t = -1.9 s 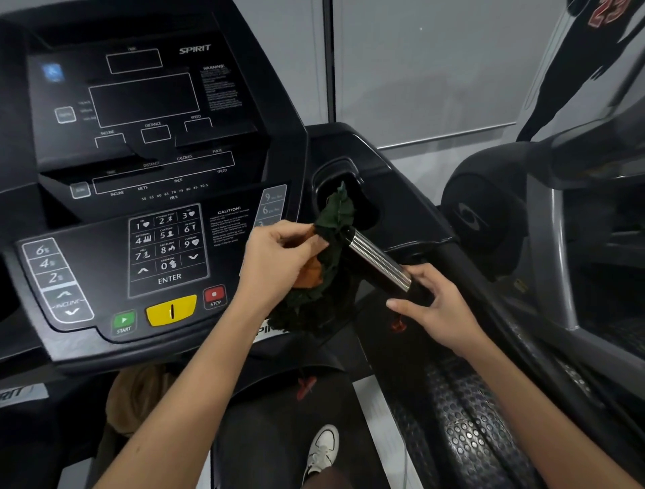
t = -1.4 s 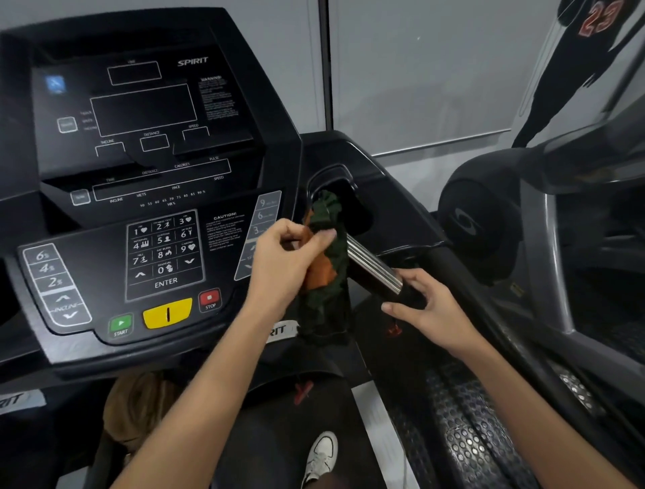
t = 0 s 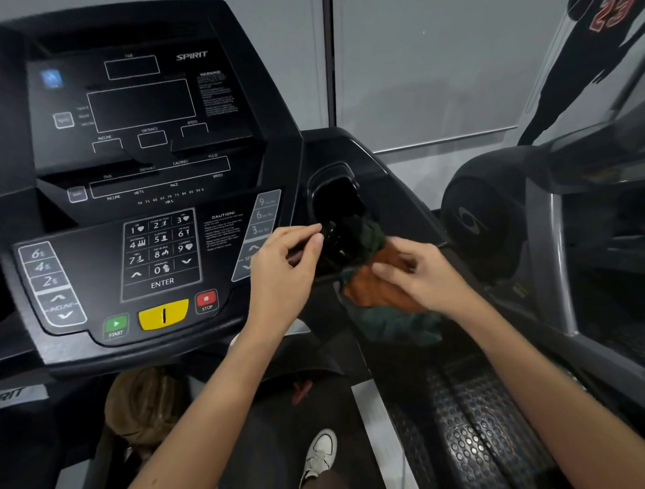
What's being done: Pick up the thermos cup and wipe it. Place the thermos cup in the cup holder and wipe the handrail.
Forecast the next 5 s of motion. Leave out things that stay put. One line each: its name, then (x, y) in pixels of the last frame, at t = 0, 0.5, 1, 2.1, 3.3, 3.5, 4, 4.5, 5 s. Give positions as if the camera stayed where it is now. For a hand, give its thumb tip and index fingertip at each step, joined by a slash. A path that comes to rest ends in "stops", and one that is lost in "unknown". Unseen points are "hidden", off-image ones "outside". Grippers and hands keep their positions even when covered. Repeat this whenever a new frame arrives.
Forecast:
green and orange cloth: (381, 285) (378, 257) (365, 263) (388, 291) (425, 269) (452, 268) (627, 295) (490, 284) (462, 277)
left hand: (316, 233)/(323, 220) (319, 234)/(323, 219) (318, 236)/(324, 219) (318, 237)/(322, 222) (332, 239)/(337, 222) (352, 250)/(364, 231) (456, 307)/(473, 294) (460, 297)/(441, 274) (441, 291)/(433, 268)
right hand: (371, 269)/(364, 246) (352, 233)/(332, 226) (352, 235)/(337, 233) (401, 299)/(384, 283) (430, 238)/(423, 223) (465, 237)/(465, 224) (621, 256)/(625, 248) (480, 277)/(479, 268) (462, 270)/(452, 250)

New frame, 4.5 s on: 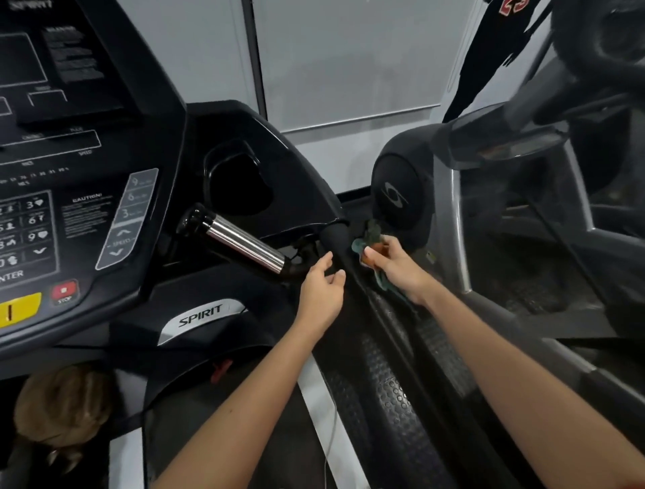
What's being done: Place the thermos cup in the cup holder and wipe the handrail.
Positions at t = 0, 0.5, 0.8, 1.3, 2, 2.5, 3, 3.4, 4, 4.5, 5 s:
green and orange cloth: (375, 255) (351, 250) (378, 273) (353, 249) (365, 238) (342, 243) (368, 243) (380, 270) (388, 277) (378, 276) (366, 267)
left hand: (342, 269)/(330, 248) (331, 264)/(327, 243) (347, 263)/(327, 236) (346, 260)/(330, 236) (349, 263)/(327, 235) (343, 264)/(337, 242) (347, 262)/(326, 235) stops
right hand: (365, 249)/(368, 240) (350, 243)/(342, 225) (377, 277)/(368, 262) (360, 243)/(347, 236) (362, 238)/(349, 229) (354, 237)/(336, 228) (359, 236)/(350, 235) (374, 274)/(365, 263) (381, 286)/(373, 273) (380, 291)/(371, 271) (365, 277)/(356, 254)

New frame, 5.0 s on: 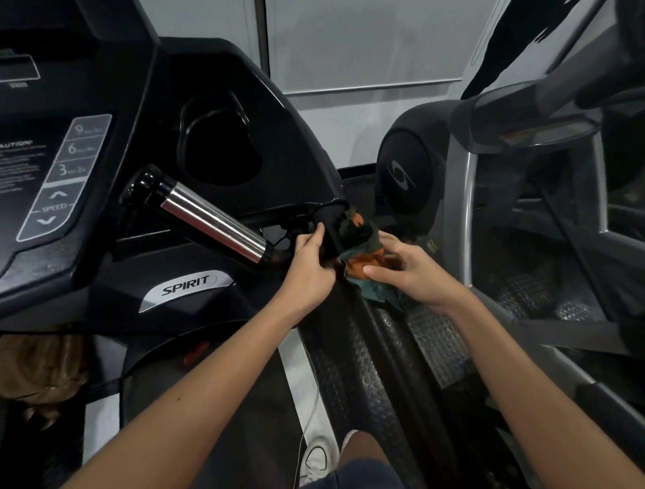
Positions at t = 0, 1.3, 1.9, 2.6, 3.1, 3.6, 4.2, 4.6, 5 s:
green and orange cloth: (365, 260) (340, 236) (359, 222) (350, 231) (356, 226) (363, 259) (359, 261) (363, 250) (343, 231)
left hand: (334, 262)/(320, 220) (336, 264)/(338, 238) (343, 256)/(321, 219) (342, 257)/(323, 221) (344, 256)/(322, 219) (340, 262)/(322, 223) (338, 266)/(323, 222) (338, 260)/(319, 221) (331, 266)/(338, 244)
right hand: (363, 272)/(354, 243) (332, 240)/(325, 220) (354, 219)/(342, 225) (343, 228)/(338, 217) (350, 224)/(341, 222) (355, 272)/(344, 245) (354, 277)/(348, 244) (357, 259)/(366, 241) (339, 245)/(340, 208)

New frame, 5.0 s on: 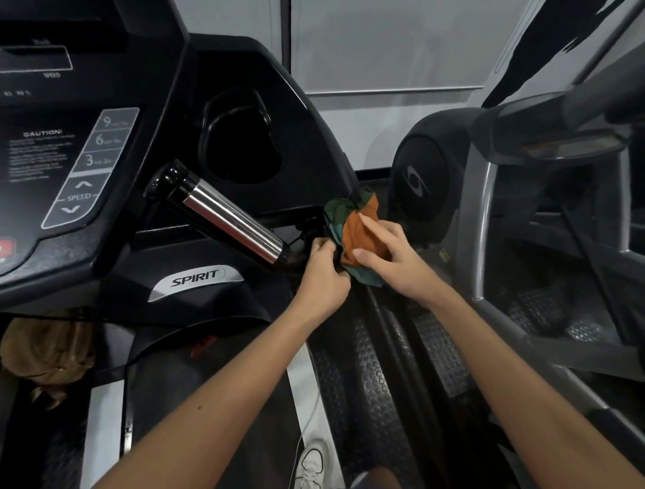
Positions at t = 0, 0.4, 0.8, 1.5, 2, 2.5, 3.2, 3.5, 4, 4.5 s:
green and orange cloth: (359, 236) (379, 260) (365, 239) (371, 243) (356, 229) (370, 223) (374, 224) (370, 260) (381, 227) (358, 210)
left hand: (344, 270)/(353, 249) (356, 273)/(340, 229) (347, 266)/(354, 246) (351, 265)/(352, 236) (352, 264)/(354, 244) (356, 261)/(337, 224) (357, 261)/(338, 222) (344, 238)/(343, 249) (357, 260)/(338, 222) (357, 260)/(340, 223)
right hand: (354, 250)/(357, 212) (386, 279)/(372, 264) (367, 257)/(362, 231) (373, 264)/(366, 240) (355, 246)/(354, 212) (370, 244)/(363, 219) (373, 238)/(362, 215) (384, 291)/(372, 276) (380, 238)/(368, 228) (352, 224)/(346, 217)

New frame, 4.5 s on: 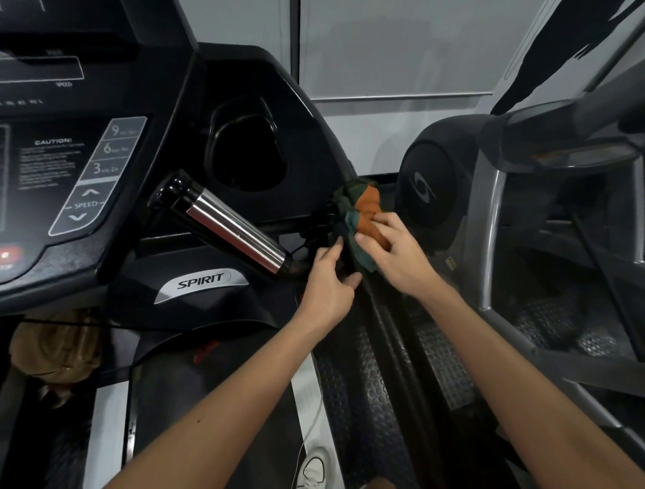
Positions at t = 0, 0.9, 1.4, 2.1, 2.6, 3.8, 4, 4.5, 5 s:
green and orange cloth: (363, 220) (367, 219) (403, 273) (368, 246) (378, 256) (385, 248) (377, 241) (370, 262) (387, 248)
left hand: (361, 271)/(345, 232) (361, 272)/(345, 233) (358, 274)/(342, 236) (380, 264)/(357, 217) (384, 258)/(354, 220) (370, 246)/(363, 222) (359, 250)/(345, 214) (350, 280)/(347, 247) (366, 240)/(364, 212)
right hand: (357, 234)/(351, 226) (362, 224)/(355, 226) (391, 282)/(384, 269) (409, 279)/(381, 243) (441, 265)/(427, 242) (407, 270)/(393, 255) (392, 273)/(385, 258) (393, 272)/(378, 265) (390, 277)/(380, 269)

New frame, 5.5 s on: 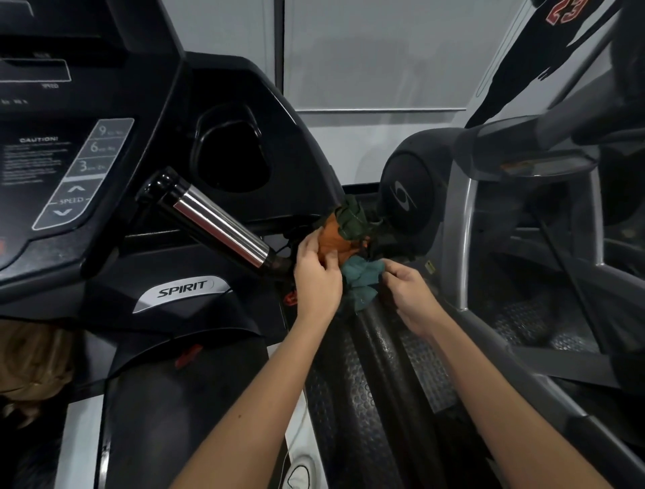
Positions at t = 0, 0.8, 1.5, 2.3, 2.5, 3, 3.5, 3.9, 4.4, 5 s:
green and orange cloth: (349, 250) (355, 264) (367, 258) (343, 239) (353, 271) (357, 255) (354, 245) (371, 259) (352, 246) (371, 288)
left hand: (332, 246)/(322, 224) (360, 272)/(335, 241) (344, 267)/(346, 243) (356, 248)/(321, 228) (367, 294)/(327, 237) (373, 267)/(330, 218) (366, 257)/(330, 217) (353, 269)/(355, 227) (366, 252)/(324, 217) (354, 300)/(353, 255)
right hand: (374, 273)/(357, 263) (370, 270)/(358, 266) (376, 273)/(363, 272) (375, 271)/(358, 267) (371, 277)/(359, 273) (373, 281)/(362, 275) (377, 272)/(360, 269) (379, 279)/(370, 275) (376, 277)/(361, 266) (387, 276)/(383, 262)

